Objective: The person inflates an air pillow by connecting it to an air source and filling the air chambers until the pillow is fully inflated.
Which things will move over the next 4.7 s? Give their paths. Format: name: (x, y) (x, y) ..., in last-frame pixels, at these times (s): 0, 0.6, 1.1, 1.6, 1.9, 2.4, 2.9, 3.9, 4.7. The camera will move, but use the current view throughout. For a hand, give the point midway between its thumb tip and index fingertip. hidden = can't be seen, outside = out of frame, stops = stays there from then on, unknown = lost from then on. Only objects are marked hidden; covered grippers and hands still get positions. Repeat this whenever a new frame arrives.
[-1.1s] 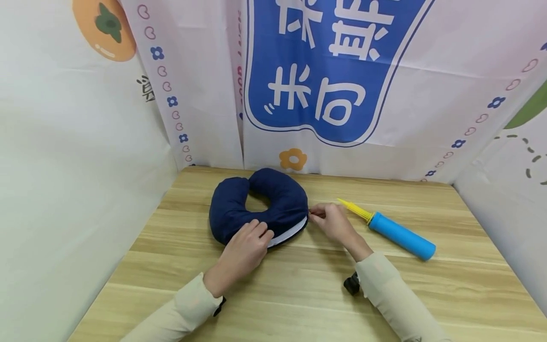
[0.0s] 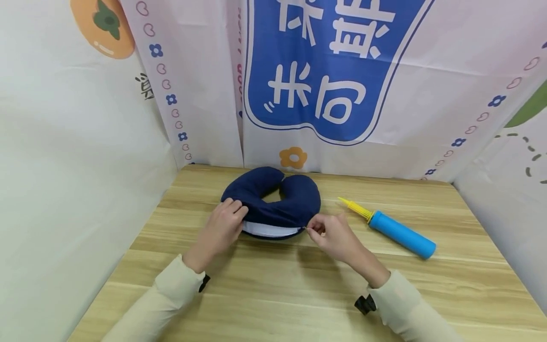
navy blue U-shaped neck pillow: (271, 203) (282, 201) stops
left hand: (237, 216) (236, 203) (258, 247) (278, 247) (278, 244) (275, 239) (273, 235) (262, 238) (258, 237)
right hand: (300, 231) (281, 240) (278, 245) (276, 245) (275, 247) (279, 237) (276, 229) (283, 231) (276, 231)

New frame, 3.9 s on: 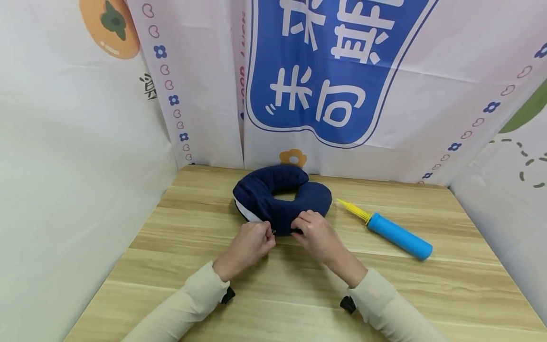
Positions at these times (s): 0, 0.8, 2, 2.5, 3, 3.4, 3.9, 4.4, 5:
navy blue U-shaped neck pillow: (282, 201) (283, 202) (282, 204) (285, 204) (284, 202) (286, 202) (287, 209) (287, 214) (286, 215)
left hand: (263, 238) (259, 236) (230, 221) (243, 228) (245, 233) (230, 225) (229, 233) (230, 235) (229, 201)
right hand: (284, 231) (277, 230) (299, 233) (270, 232) (263, 223) (265, 225) (265, 240) (285, 245) (326, 222)

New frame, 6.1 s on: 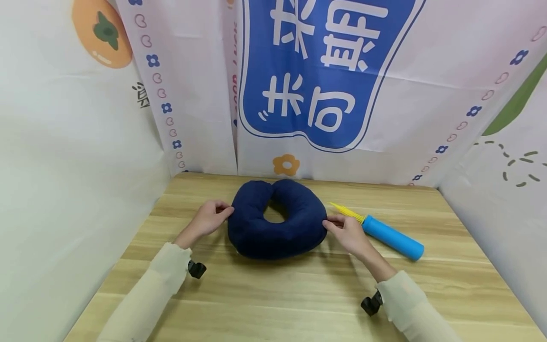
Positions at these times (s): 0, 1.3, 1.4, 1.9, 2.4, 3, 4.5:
navy blue U-shaped neck pillow: (277, 220) (272, 229) (272, 229) (269, 227) (271, 230) (271, 229) (267, 226)
left hand: (226, 209) (219, 202) (220, 202) (213, 217) (212, 234) (225, 200) (216, 217)
right hand: (316, 219) (308, 246) (306, 247) (307, 224) (310, 215) (310, 251) (305, 251)

